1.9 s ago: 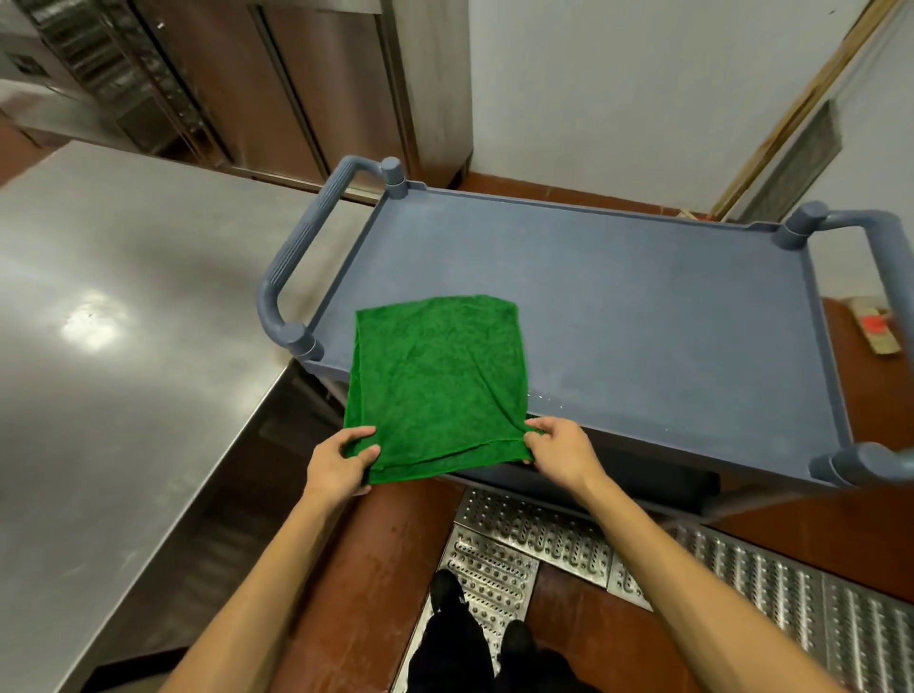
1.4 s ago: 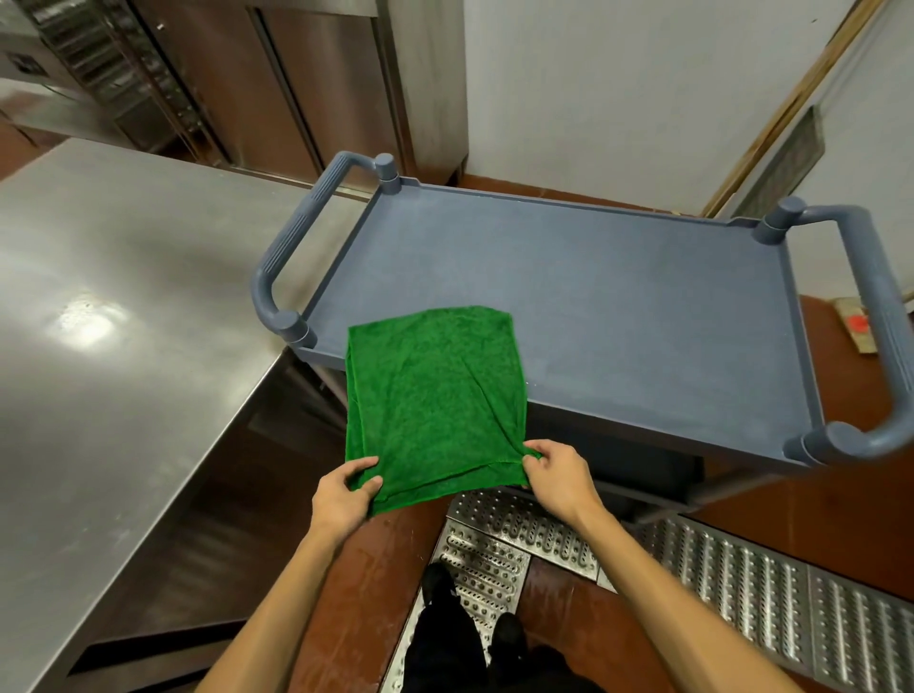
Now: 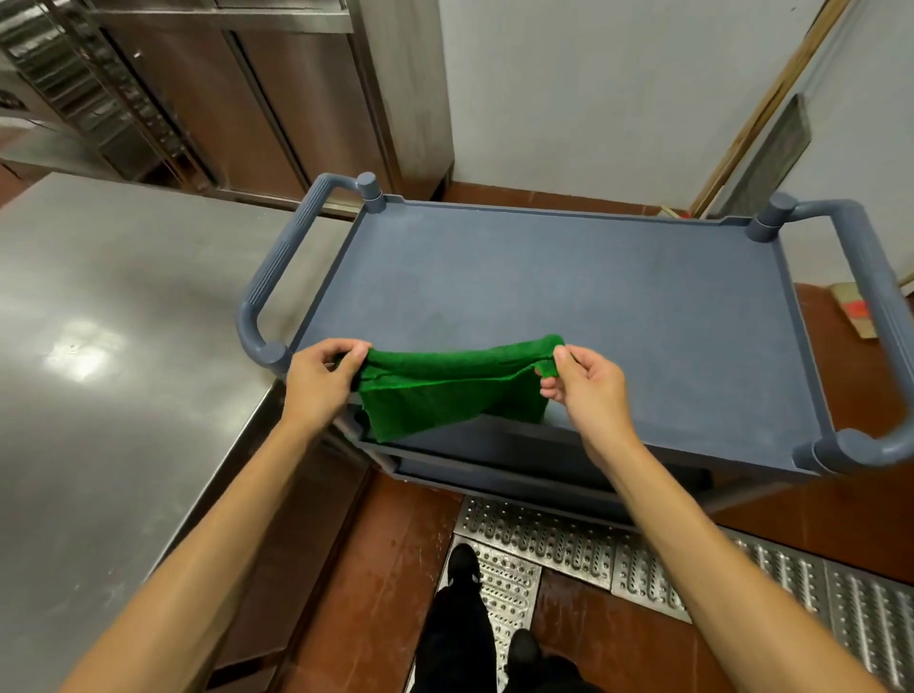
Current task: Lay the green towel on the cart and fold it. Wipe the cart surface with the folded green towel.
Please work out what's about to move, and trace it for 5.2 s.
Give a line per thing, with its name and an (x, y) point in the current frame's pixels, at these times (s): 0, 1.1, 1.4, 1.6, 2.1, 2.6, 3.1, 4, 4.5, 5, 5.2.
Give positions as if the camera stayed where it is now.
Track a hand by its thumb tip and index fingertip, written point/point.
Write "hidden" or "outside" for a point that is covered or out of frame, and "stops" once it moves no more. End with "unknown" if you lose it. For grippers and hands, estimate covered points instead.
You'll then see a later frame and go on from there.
green towel: (457, 386) (446, 396) (413, 389) (395, 387) (381, 368) (351, 370) (327, 354) (411, 379) (507, 396) (584, 411) (582, 408)
left hand: (364, 350)/(371, 350) (362, 365)/(346, 343) (360, 362)/(344, 341) (354, 363)/(338, 340) (311, 329)/(317, 327) (303, 314)/(310, 298) (308, 313)/(312, 299) (324, 367)/(342, 333) (407, 383)/(415, 366) (500, 396)/(508, 377) (528, 392)/(528, 383)
right hand: (559, 354)/(550, 352) (490, 411)/(491, 379) (452, 396)/(445, 368) (426, 387)/(416, 361) (377, 399)/(401, 341) (354, 387)/(355, 354) (317, 368)/(316, 342) (429, 389)/(423, 365) (531, 407)/(527, 379) (610, 413)/(607, 389) (608, 404)/(606, 382)

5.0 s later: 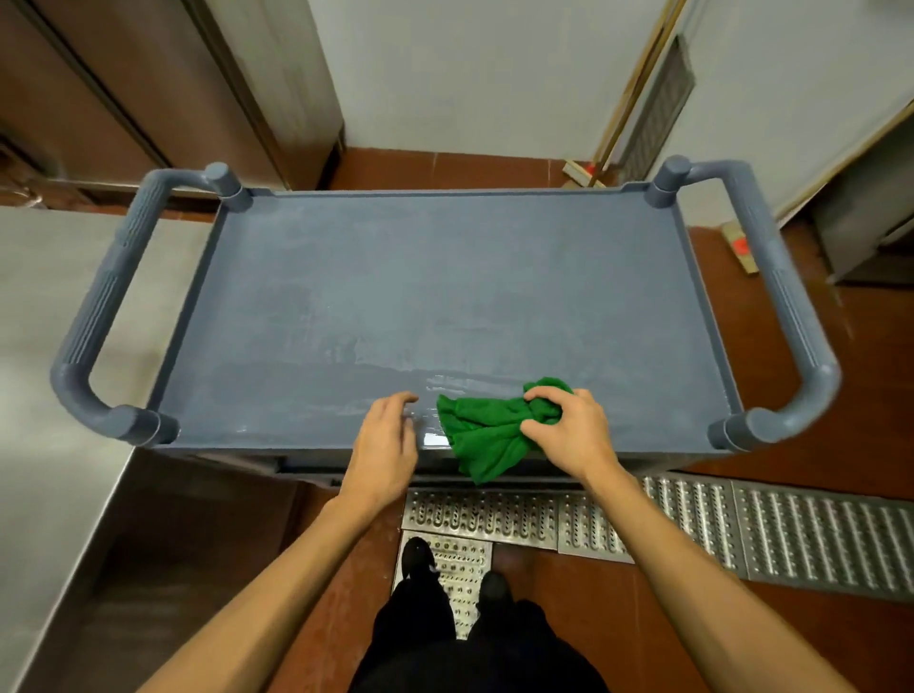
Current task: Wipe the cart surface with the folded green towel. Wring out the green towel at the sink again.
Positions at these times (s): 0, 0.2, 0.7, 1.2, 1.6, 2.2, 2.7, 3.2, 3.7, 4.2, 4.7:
green towel: (497, 429) (492, 431) (370, 520) outside outside hidden hidden hidden hidden hidden hidden
left hand: (405, 426)/(412, 401) (433, 422)/(434, 407) (286, 494)/(373, 467) outside outside unknown
right hand: (523, 429)/(519, 401) (519, 423)/(514, 398) (399, 521)/(374, 467) outside unknown

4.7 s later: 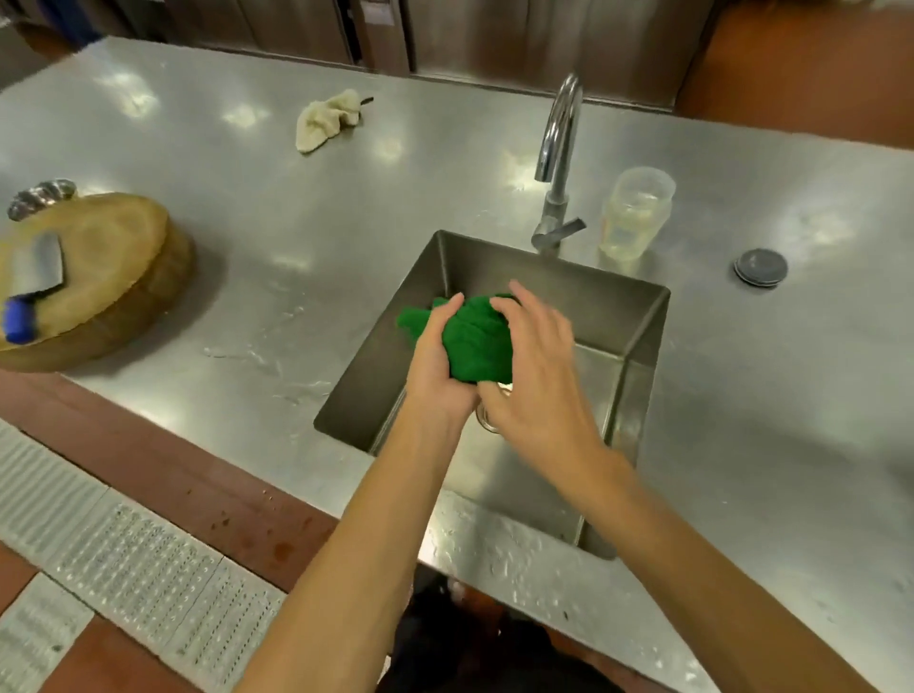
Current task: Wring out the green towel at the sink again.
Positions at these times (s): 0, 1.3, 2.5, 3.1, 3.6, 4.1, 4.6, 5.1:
green towel: (476, 340) (494, 296) (510, 305) (535, 271) (518, 266) (511, 262) (514, 289) (634, 380)
left hand: (470, 300)/(492, 311) (510, 268)/(513, 275) (521, 284)/(518, 278) (545, 261)/(542, 254) (540, 262)/(549, 250) (533, 255)/(544, 240) (539, 251)/(545, 230) (655, 318)/(679, 298)
right hand: (499, 379)/(492, 299) (514, 349)/(535, 274) (490, 338)/(526, 300) (509, 315)/(525, 308) (494, 334)/(517, 316) (489, 331)/(512, 308) (505, 296)/(525, 287) (585, 416)/(661, 445)

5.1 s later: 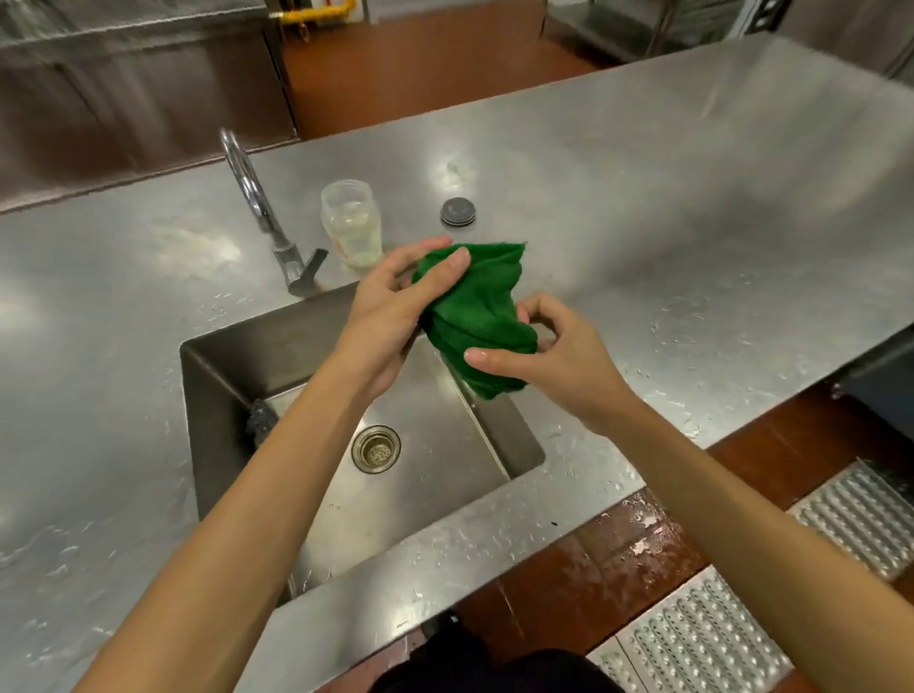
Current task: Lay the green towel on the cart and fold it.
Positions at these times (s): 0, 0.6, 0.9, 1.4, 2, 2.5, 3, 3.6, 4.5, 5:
green towel: (478, 314) outside outside outside outside outside outside outside outside outside
left hand: (463, 261)/(457, 244) outside/(909, 499) outside outside outside outside outside outside outside outside
right hand: (472, 362)/(522, 343) outside outside unknown

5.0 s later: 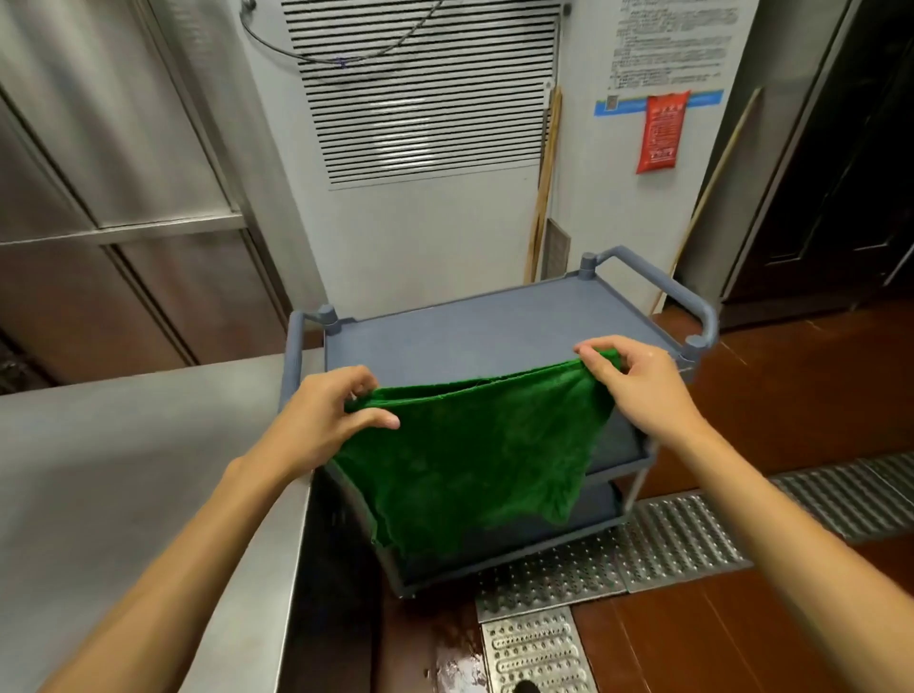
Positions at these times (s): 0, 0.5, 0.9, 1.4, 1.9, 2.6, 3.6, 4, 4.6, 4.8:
green towel: (471, 454) (470, 329) (420, 301) (382, 230) (394, 324) (400, 361) (418, 399) (423, 419) (400, 330) (387, 302)
left hand: (399, 422)/(374, 405) (398, 299)/(382, 307) (355, 270)/(350, 273) (324, 212)/(322, 215) (363, 350)/(351, 358) (366, 399)/(356, 410) (377, 423)/(363, 440) (381, 429)/(363, 450) (342, 294)/(332, 305) (336, 270)/(324, 279)
right hand: (583, 350)/(575, 352) (533, 254)/(537, 274) (469, 223)/(474, 240) (430, 185)/(429, 189) (441, 329)/(449, 338) (458, 378)/(468, 384) (483, 402)/(502, 415) (491, 403)/(515, 408) (452, 259)/(461, 278) (437, 238)/(445, 256)

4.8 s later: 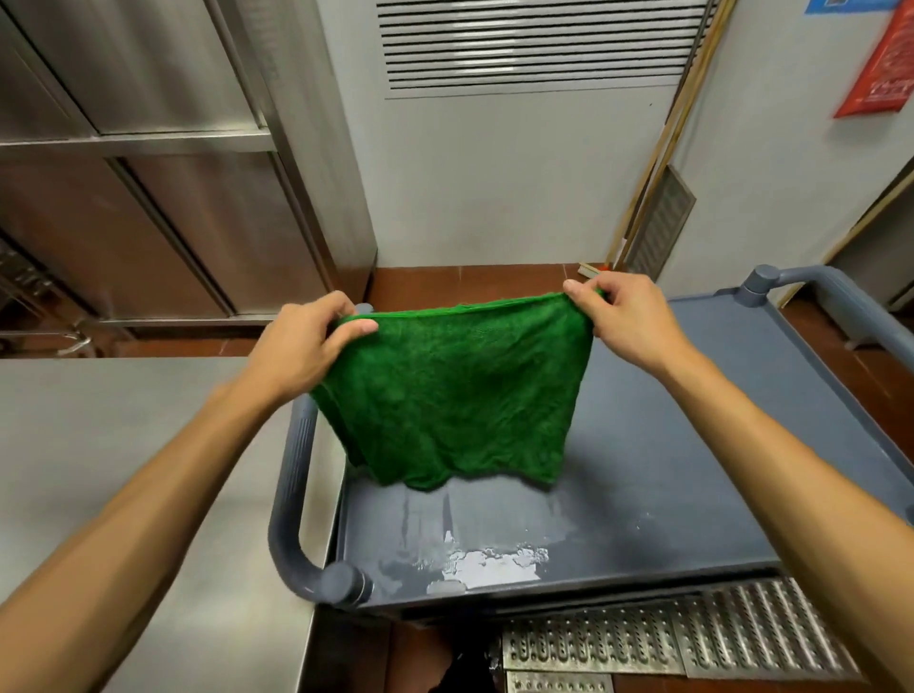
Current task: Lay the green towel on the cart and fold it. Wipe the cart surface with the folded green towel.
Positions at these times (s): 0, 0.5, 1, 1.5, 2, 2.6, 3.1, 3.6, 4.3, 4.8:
green towel: (457, 393) (432, 235) (442, 331) (445, 364) (448, 405) (456, 452) (464, 490) (476, 500) (465, 485) (474, 483)
left hand: (373, 322)/(351, 331) (357, 178)/(340, 186) (390, 347)/(369, 353) (401, 411)/(384, 419) (409, 469)/(399, 479) (416, 528)/(403, 537) (426, 571)/(411, 574) (446, 573)/(426, 571) (449, 552)/(428, 557) (441, 555)/(440, 577)
right hand: (565, 282)/(572, 312) (526, 149)/(531, 174) (516, 333)/(520, 340) (514, 409)/(520, 424) (522, 454)/(534, 471) (543, 503)/(557, 517) (564, 540)/(576, 550) (605, 553)/(594, 543) (496, 543)/(469, 509) (506, 545)/(459, 532)

